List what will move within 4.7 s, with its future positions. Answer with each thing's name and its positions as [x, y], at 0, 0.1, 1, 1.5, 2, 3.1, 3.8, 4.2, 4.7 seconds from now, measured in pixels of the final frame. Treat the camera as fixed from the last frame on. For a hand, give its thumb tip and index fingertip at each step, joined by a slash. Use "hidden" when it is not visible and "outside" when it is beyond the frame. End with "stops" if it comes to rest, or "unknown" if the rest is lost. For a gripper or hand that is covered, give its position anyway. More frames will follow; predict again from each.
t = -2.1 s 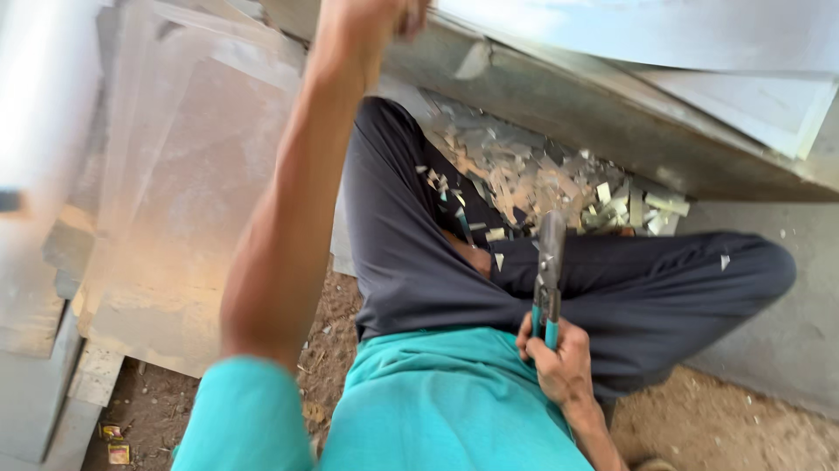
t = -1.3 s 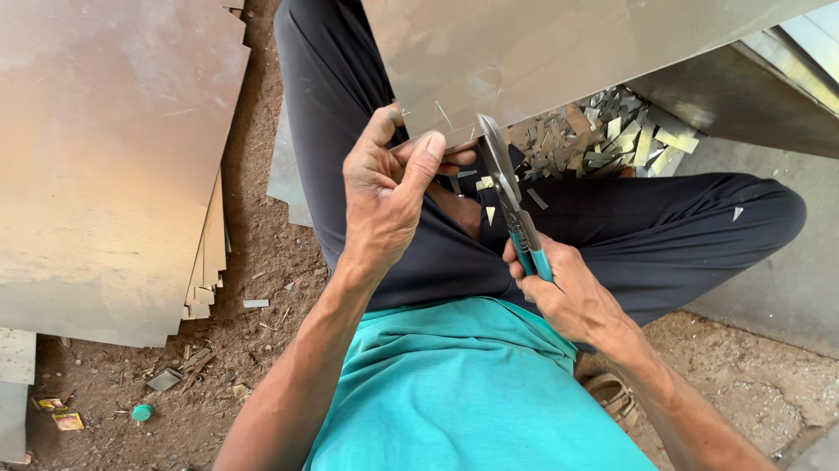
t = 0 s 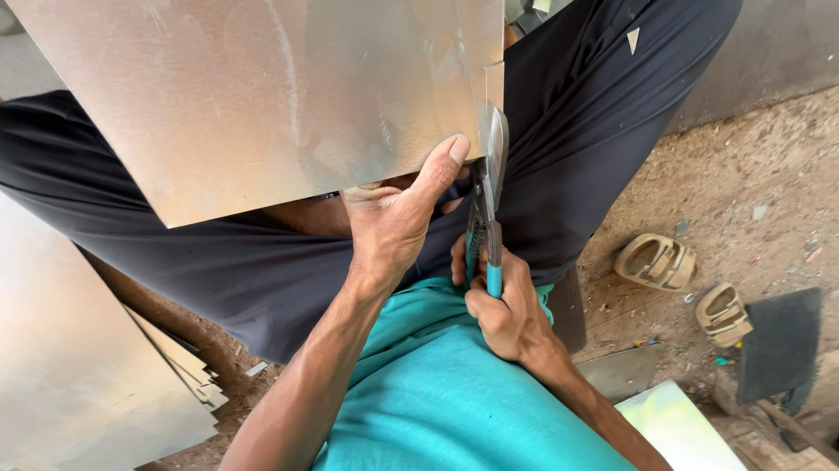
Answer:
tin snips with teal handles: [486, 216] [489, 211] [479, 232] [353, 220] [409, 211] [493, 235] [536, 217] [542, 203] [533, 221]
creased metal sheet: [295, 85] [299, 85] [223, 52] [191, 90] [249, 85] [260, 84] [389, 41] [373, 57] [378, 76]
left hand: [457, 147]/[459, 137] [459, 150]/[460, 142] [210, 208]/[193, 177] [192, 245]/[144, 188] [227, 229]/[205, 181] [315, 193]/[261, 130] [469, 145]/[497, 146] [491, 143]/[525, 151] [500, 144]/[507, 133]
right hand: [476, 296]/[460, 263] [472, 287]/[459, 269] [495, 289]/[485, 266] [401, 303]/[370, 264] [451, 295]/[427, 264] [500, 317]/[479, 307] [518, 301]/[497, 262] [533, 282]/[519, 259] [527, 291]/[518, 268]

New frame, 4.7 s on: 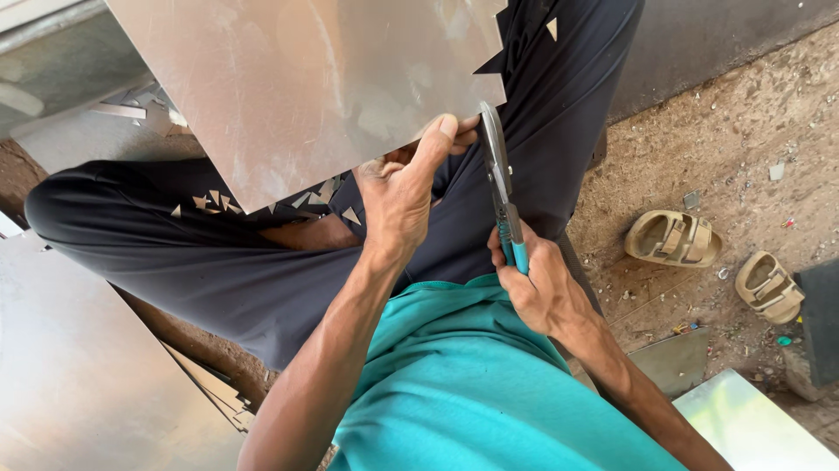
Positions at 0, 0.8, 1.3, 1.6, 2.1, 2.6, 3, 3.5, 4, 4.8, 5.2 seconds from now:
tin snips with teal handles: [503, 199] [502, 211] [425, 227] [430, 217] [467, 215] [459, 193] [363, 170] [377, 140] [490, 172] [454, 179] [466, 174]
creased metal sheet: [321, 79] [338, 64] [410, 64] [416, 65] outside outside outside [88, 27] [138, 6] [347, 44] [379, 61]
left hand: [447, 124]/[456, 114] [341, 150]/[335, 135] [312, 204]/[295, 178] [311, 208]/[273, 200] outside/[400, 17] [180, 133]/[155, 92] [160, 241]/[143, 201] [162, 260]/[141, 255] outside [285, 173]/[295, 139] [241, 69]/[262, 118]
right hand: [508, 267]/[497, 247] [509, 295]/[486, 272] [476, 299]/[447, 271] [480, 277]/[470, 268] [497, 272]/[493, 269] [503, 251]/[492, 245] [438, 228]/[406, 200] [444, 157]/[443, 143] [531, 235]/[525, 233] [498, 239]/[481, 223] [511, 221]/[514, 220]

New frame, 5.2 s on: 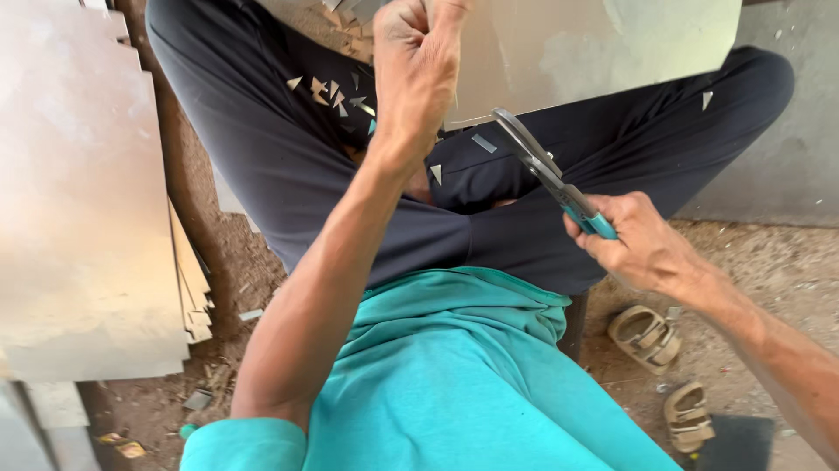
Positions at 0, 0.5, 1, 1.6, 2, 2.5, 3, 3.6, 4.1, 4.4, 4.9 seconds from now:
tin snips with teal handles: [561, 186] [577, 197] [569, 181] [528, 210] [512, 196] [521, 210] [579, 181] [590, 167] [541, 188] [535, 169] [558, 117]
creased metal sheet: [583, 46] outside outside [536, 12] [537, 4] [520, 4] outside outside outside outside outside
left hand: outside/[437, 53] [604, 64]/[599, 64] [610, 60]/[608, 53] [459, 137]/[432, 60] [458, 143]/[433, 65] [448, 123]/[422, 88] [609, 52]/[599, 54] [641, 73]/[631, 73] [590, 56]/[554, 33] [602, 54]/[581, 56] outside
right hand: [588, 243]/[589, 244] [547, 271]/[530, 240] [545, 253]/[527, 244] [556, 293]/[512, 238] [535, 278]/[504, 234] [542, 272]/[539, 268] [546, 256]/[532, 220] [552, 230]/[543, 214] [553, 240]/[559, 227] [535, 208]/[531, 212] [543, 186]/[531, 180]

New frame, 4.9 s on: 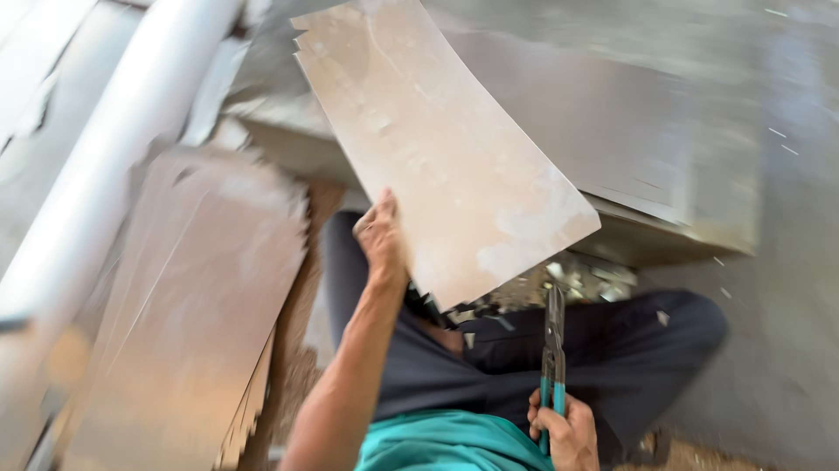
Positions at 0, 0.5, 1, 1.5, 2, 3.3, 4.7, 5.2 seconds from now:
tin snips with teal handles: [553, 360] [517, 353] [527, 355] [482, 334] [477, 307] [488, 362] [545, 374] [539, 368]
creased metal sheet: [439, 157] [152, 313] [195, 333] stops
smooth metal sheet: [590, 124] [590, 124] [520, 116] [539, 187] [549, 205] [554, 271] [430, 244] [427, 246]
left hand: [386, 196]/[397, 220] [239, 272]/[252, 280] [332, 96]/[338, 96] [388, 263]/[389, 255] [383, 284]/[364, 284] [454, 287]/[459, 282] [544, 287]/[545, 285] [542, 283]/[541, 279]
right hand: [540, 411]/[532, 405] [512, 404]/[504, 399] [517, 405]/[510, 399] [513, 383]/[498, 367] [508, 337]/[501, 327] [480, 423]/[470, 406] [519, 429]/[513, 406] [512, 427]/[500, 414]

